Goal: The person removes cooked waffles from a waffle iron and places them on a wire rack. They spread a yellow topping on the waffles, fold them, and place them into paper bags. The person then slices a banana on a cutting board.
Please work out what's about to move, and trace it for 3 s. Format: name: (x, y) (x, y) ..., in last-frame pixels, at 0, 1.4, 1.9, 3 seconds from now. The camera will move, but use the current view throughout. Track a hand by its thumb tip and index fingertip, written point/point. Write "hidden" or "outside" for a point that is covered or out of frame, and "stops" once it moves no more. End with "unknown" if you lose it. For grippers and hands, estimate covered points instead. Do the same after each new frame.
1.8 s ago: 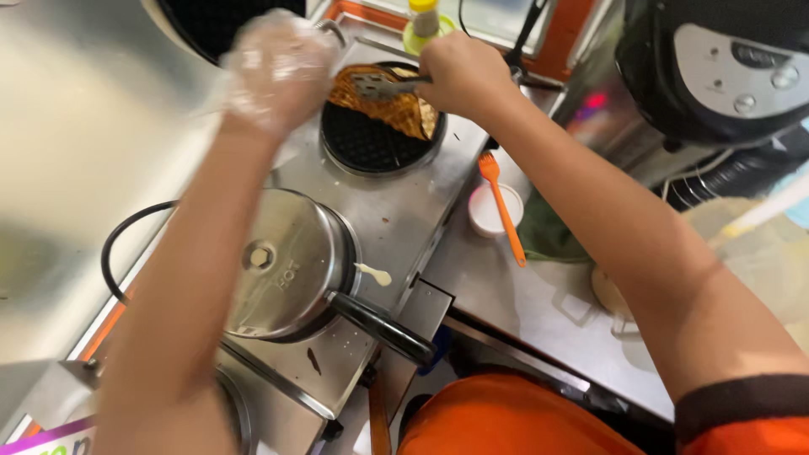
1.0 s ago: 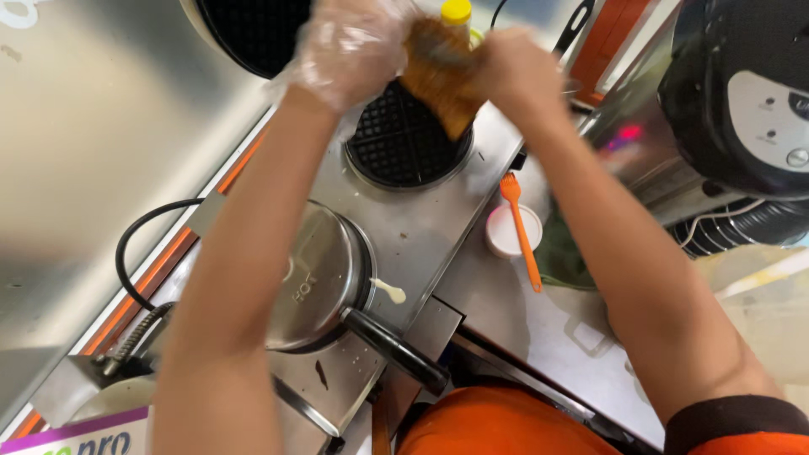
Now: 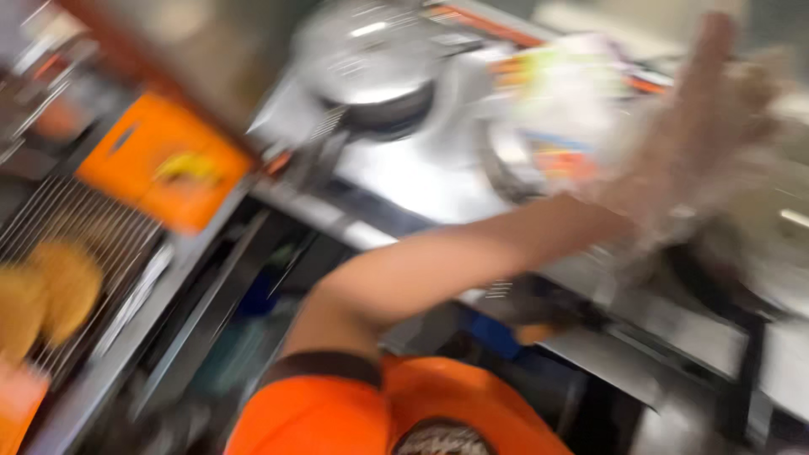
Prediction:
round waffle with dark brown patches: hidden (66, 248) (116, 251) hidden
left hand: (669, 37)/(744, 46) (135, 245)/(99, 217) (108, 218)/(92, 194) outside
right hand: (670, 189)/(711, 165) (212, 223)/(218, 211) (210, 219)/(215, 203) (154, 131)/(143, 112)

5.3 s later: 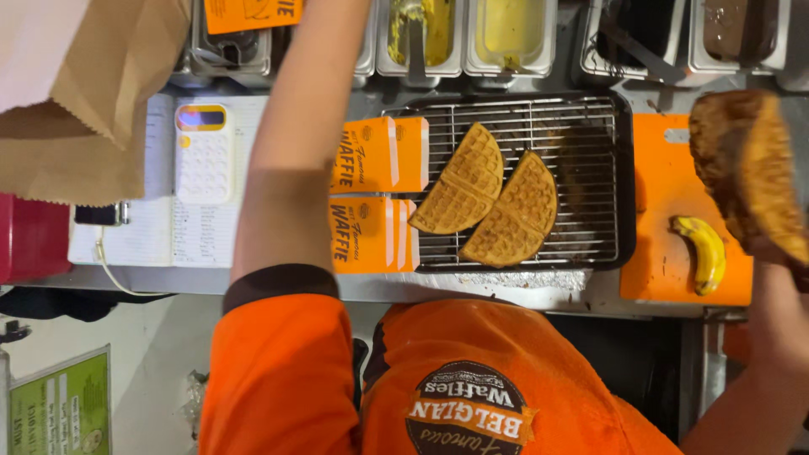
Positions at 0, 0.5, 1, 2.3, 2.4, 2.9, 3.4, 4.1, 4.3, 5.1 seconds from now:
round waffle with dark brown patches: (746, 171) (685, 194) (703, 195) (679, 201) (678, 197) (562, 232) (610, 191) (533, 181) (520, 170) (516, 161)
metal tongs: hidden (712, 235) (728, 251) (696, 267) (701, 263) (625, 267) (621, 204) (574, 239) (567, 232) (711, 147)
folded golden waffle: (461, 183) (483, 165) (476, 172) (447, 137) (447, 137) (453, 99) (435, 124) stops
folded golden waffle: (516, 212) (516, 212) (516, 212) (542, 204) (540, 189) (507, 145) (489, 110) stops
right hand: (738, 253)/(751, 244) (731, 281)/(748, 274) (737, 279)/(757, 271) (718, 272)/(740, 266) (738, 273)/(755, 266) (664, 274)/(676, 253) (664, 254)/(667, 241) (601, 265)/(595, 262) (590, 249)/(582, 248) (703, 165)/(729, 132)

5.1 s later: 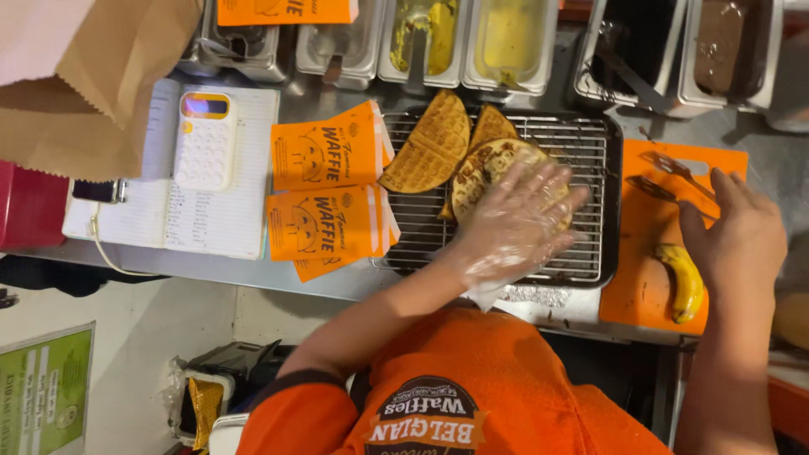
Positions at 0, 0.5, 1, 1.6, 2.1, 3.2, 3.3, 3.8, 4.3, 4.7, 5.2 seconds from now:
round waffle with dark brown patches: (503, 187) (506, 199) (506, 199) (506, 199) (506, 199) (506, 199) (506, 199) (517, 202) (523, 204) stops
metal tongs: (695, 190) (688, 194) (682, 199) stops
metal spreading knife: (417, 59) (406, 61) hidden hidden (470, 51) (561, 115) (571, 122) (571, 245) (597, 263) (582, 227) (584, 240)
left hand: (562, 231)/(570, 195) (393, 84)/(405, 86) (402, 92)/(415, 97) (407, 92)/(419, 98) (399, 93)/(411, 98) (387, 96)/(396, 104) (411, 120)/(411, 125) (517, 172)/(507, 134) (529, 184)/(546, 148) (526, 183)/(542, 148) (524, 179)/(541, 140)
right hand: (682, 207)/(707, 179) (431, 78)/(426, 63) (470, 20)/(472, 14) (472, 71)/(477, 64) (495, 41)/(493, 42) unknown

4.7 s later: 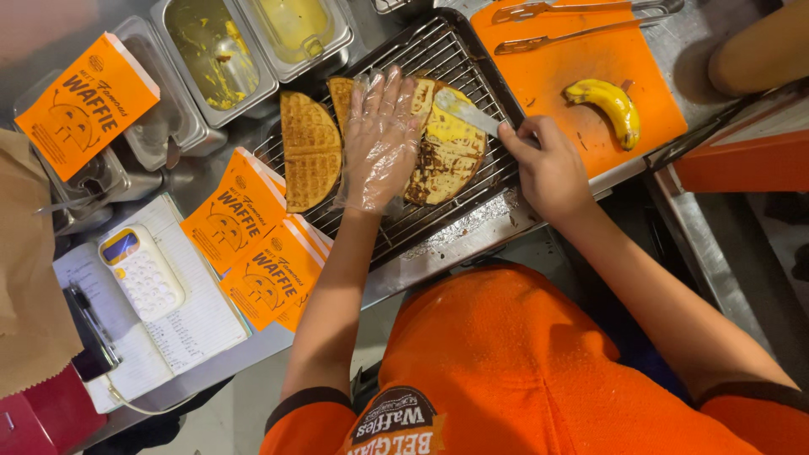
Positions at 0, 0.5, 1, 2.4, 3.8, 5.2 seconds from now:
metal spreading knife: (487, 123) (495, 134) (467, 156) (354, 69) (267, 45) (464, 202)
left hand: (417, 118)/(409, 78) (415, 116)/(403, 72) (410, 113)/(397, 70) (255, 137)/(267, 127) (246, 123)/(263, 117) (398, 131)/(380, 86)
right hand: (524, 154)/(498, 127) (538, 164)/(510, 139) (518, 186)/(484, 159) (434, 95)/(400, 79) (291, 20)/(294, 23) (504, 224)/(475, 202)

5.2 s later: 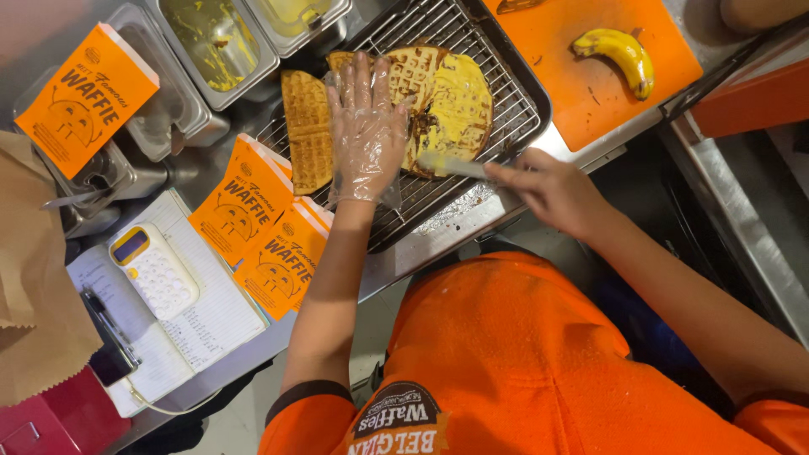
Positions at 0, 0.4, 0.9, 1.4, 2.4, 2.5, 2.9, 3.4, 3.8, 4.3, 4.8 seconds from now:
round waffle with dark brown patches: (432, 110) (432, 110) (432, 110) (432, 110) (432, 110) (432, 110) (432, 110) (432, 110) (432, 110) (431, 110) (468, 92)
metal spreading knife: (474, 169) (516, 157) (516, 147) (331, 26) (281, 45) (277, 33) (470, 64) (498, 120) (475, 134) (526, 144) (529, 138)
left hand: (402, 102)/(380, 57) (399, 104)/(378, 58) (404, 101)/(380, 56) (265, 120)/(270, 111) (242, 105)/(256, 104) (241, 106)/(254, 104) (271, 124)/(275, 115) (408, 106)/(372, 62) (406, 105)/(371, 61) (409, 107)/(355, 76) (473, 126)/(460, 86)
right hand: (517, 189)/(486, 167) (557, 197)/(526, 165) (561, 186)/(536, 155) (400, 40)/(384, 28) (283, 18)/(283, 19) (285, 6)/(284, 12) (512, 63)/(487, 52) (533, 150)/(518, 125) (515, 157)/(496, 141) (558, 181)/(539, 156) (571, 177)/(554, 146)

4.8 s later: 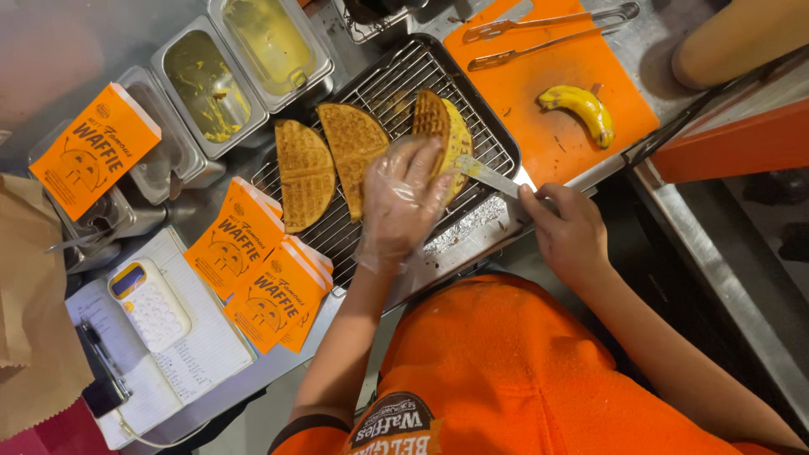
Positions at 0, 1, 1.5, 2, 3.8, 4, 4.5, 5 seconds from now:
round waffle with dark brown patches: (439, 142) (456, 134) (440, 124) (443, 153) stops
metal tongs: (552, 34) (552, 34) (552, 34) (552, 34) (552, 34) (552, 34) (552, 34) (416, 255)
metal spreading knife: (499, 181) (314, 77) (190, 139) (225, 136) hidden hidden hidden hidden
orange paper waffle sleeve: (274, 297) (274, 297) (274, 297) (274, 297) (274, 297) (279, 293) (285, 285) (293, 277)
left hand: (443, 172)/(430, 137) (489, 154)/(456, 108) (463, 198)/(463, 182) (441, 317)/(472, 279) (446, 312)/(450, 299) (319, 295)/(318, 294) (318, 262)/(294, 268) (309, 295)/(309, 302)
right hand: (539, 216)/(521, 189) (363, 81)/(351, 70) (203, 149)/(188, 131) (481, 277)/(482, 285) (505, 274)/(527, 280) (591, 183)/(591, 174) (555, 28)/(553, 16) (475, 261)/(467, 245)

